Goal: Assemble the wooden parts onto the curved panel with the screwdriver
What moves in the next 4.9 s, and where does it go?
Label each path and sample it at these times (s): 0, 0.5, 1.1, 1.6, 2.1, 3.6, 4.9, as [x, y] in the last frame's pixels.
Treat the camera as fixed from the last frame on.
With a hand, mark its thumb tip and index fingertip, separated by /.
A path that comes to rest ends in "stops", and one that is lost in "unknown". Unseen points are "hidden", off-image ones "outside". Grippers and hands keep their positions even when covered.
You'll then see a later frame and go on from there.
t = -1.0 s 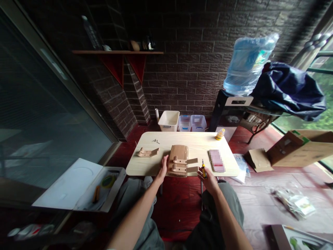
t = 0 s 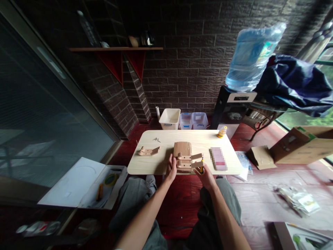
yellow and black screwdriver: [202, 167] [208, 164] [207, 163] [206, 163] [206, 163] [206, 164] [212, 167]
left hand: [174, 159]/[172, 154] [179, 164]/[176, 155] [179, 161]/[179, 154] [179, 161]/[179, 154] [179, 162]/[179, 155] [179, 163]/[178, 156] [176, 144]/[176, 142]
right hand: [203, 165]/[201, 162] [210, 163]/[207, 161] [209, 162]/[206, 161] [208, 162]/[205, 160] [208, 162]/[206, 160] [208, 163]/[205, 161] [211, 166]/[209, 166]

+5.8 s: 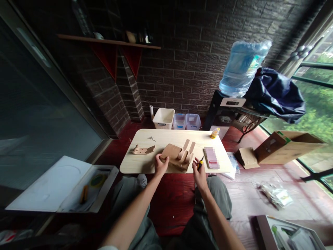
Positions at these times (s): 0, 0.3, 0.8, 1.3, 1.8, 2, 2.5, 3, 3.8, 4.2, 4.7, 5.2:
yellow and black screwdriver: [201, 162] [200, 161] [189, 159] [184, 156] [182, 156] [182, 156] [181, 159] [192, 164] [197, 165] stops
curved wooden hook: [144, 152] [144, 152] [144, 152] [144, 152] [144, 152] [145, 152] [150, 157] [175, 146] [174, 148] stops
curved wooden hook: [143, 149] [143, 149] [143, 149] [143, 149] [143, 149] [143, 149] [143, 149] [143, 149] [143, 149] [149, 147] [147, 148] [166, 143]
left hand: [167, 158]/[162, 155] [166, 162]/[161, 162] [163, 163]/[159, 163] [134, 152]/[129, 150] [135, 152]/[134, 150] [136, 156]/[134, 152] [147, 164]/[145, 163] [174, 157]/[172, 154] [175, 158]/[173, 155] [149, 149]/[146, 145] [144, 155]/[142, 154] [166, 154]/[165, 152]
right hand: [194, 165]/[196, 160] [196, 161]/[194, 160] [184, 159]/[187, 155] [180, 156]/[184, 152] [179, 154]/[182, 151] [179, 156]/[182, 152] [179, 160]/[181, 158] [190, 162]/[190, 160] [195, 162]/[194, 163] [195, 162]/[194, 164] stops

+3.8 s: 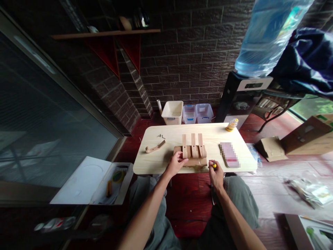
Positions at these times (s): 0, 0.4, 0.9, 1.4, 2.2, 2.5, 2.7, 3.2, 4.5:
curved wooden hook: [156, 148] [159, 146] [157, 146] [176, 142] [177, 147] stops
left hand: [188, 160]/[184, 155] [158, 149]/[154, 146] [154, 155]/[153, 154] [177, 156]/[175, 153] [179, 160]/[176, 155] [179, 160]/[176, 156] [179, 160]/[176, 156] [179, 161]/[175, 155] [181, 164]/[177, 158]
right hand: [211, 163]/[209, 162] [211, 163]/[209, 163] [210, 163]/[209, 164] [210, 165]/[208, 165] [211, 164]/[208, 165] [211, 164]/[208, 165] [212, 165]/[210, 165] [211, 165]/[210, 167] [206, 167]/[208, 165]

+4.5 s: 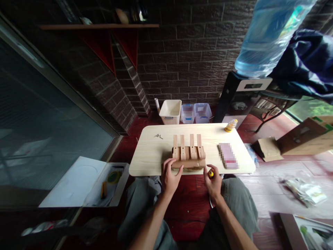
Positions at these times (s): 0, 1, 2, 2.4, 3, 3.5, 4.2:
yellow and black screwdriver: [211, 174] [193, 161] [193, 161] [193, 161] [194, 162] stops
left hand: [180, 166]/[176, 161] [184, 155]/[184, 153] [186, 158]/[185, 153] [185, 157]/[185, 153] [177, 146]/[177, 144] [173, 146]/[173, 144] [174, 147]/[174, 146]
right hand: [205, 170]/[207, 167] [190, 158]/[194, 155] [190, 159]/[194, 155] [190, 159]/[194, 155] [191, 160]/[195, 155] [192, 162]/[196, 158] [192, 162]/[195, 158]

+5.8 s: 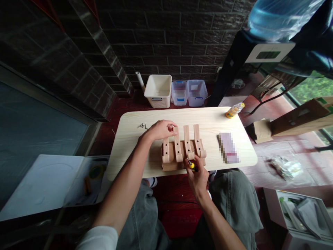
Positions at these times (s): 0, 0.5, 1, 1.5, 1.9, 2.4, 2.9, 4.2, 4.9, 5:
yellow and black screwdriver: [191, 165] [204, 174] [201, 180] [204, 186] [210, 194] [204, 193] [205, 192] [215, 193] stops
curved wooden hook: [177, 144] [178, 144] [178, 144] [178, 144] [178, 143] [144, 135] [139, 141] [141, 142] [139, 148] [139, 147]
curved wooden hook: [166, 147] [166, 147] [166, 147] [163, 140] [163, 140] [136, 137] [133, 141] [135, 140] [135, 145] [134, 145]
left hand: [177, 135]/[177, 128] [160, 123]/[161, 119] [168, 169]/[159, 157] [182, 171]/[184, 159] [182, 169]/[182, 161] [145, 160]/[147, 154] [137, 161]/[140, 155] [135, 158]/[130, 156] [135, 165]/[127, 163] [135, 166]/[127, 163]
right hand: [187, 163]/[193, 156] [197, 168]/[200, 162] [197, 178]/[198, 166] [200, 186]/[198, 177] [207, 195]/[205, 184] [201, 194]/[199, 188] [202, 192]/[200, 187] [212, 192]/[209, 189] stops

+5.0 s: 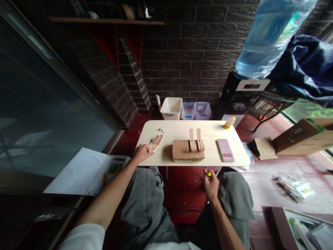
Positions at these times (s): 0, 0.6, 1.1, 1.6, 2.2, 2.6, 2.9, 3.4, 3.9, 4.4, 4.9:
curved wooden panel with two attached hooks: [188, 149] [188, 149] [188, 150] [188, 151] [185, 151] [185, 151] [185, 151] [186, 149] [186, 144] stops
yellow and black screwdriver: [209, 174] [209, 174] [211, 163] [207, 168] [196, 175] [208, 172] [212, 162] [210, 162] [208, 162] [206, 162] [214, 164]
left hand: [153, 153]/[148, 151] [157, 155]/[154, 145] [184, 161]/[183, 153] [182, 158]/[182, 151] [179, 152]/[179, 145] [178, 153]/[175, 146] [178, 158]/[175, 153] [175, 153]/[175, 148] [174, 145]/[176, 141] [163, 140]/[160, 137] [155, 142]/[152, 142]
right hand: [205, 172]/[204, 173] [206, 172]/[205, 175] [208, 160]/[205, 159] [204, 166]/[201, 162] [192, 172]/[189, 169] [205, 168]/[203, 166] [208, 160]/[206, 154] unknown

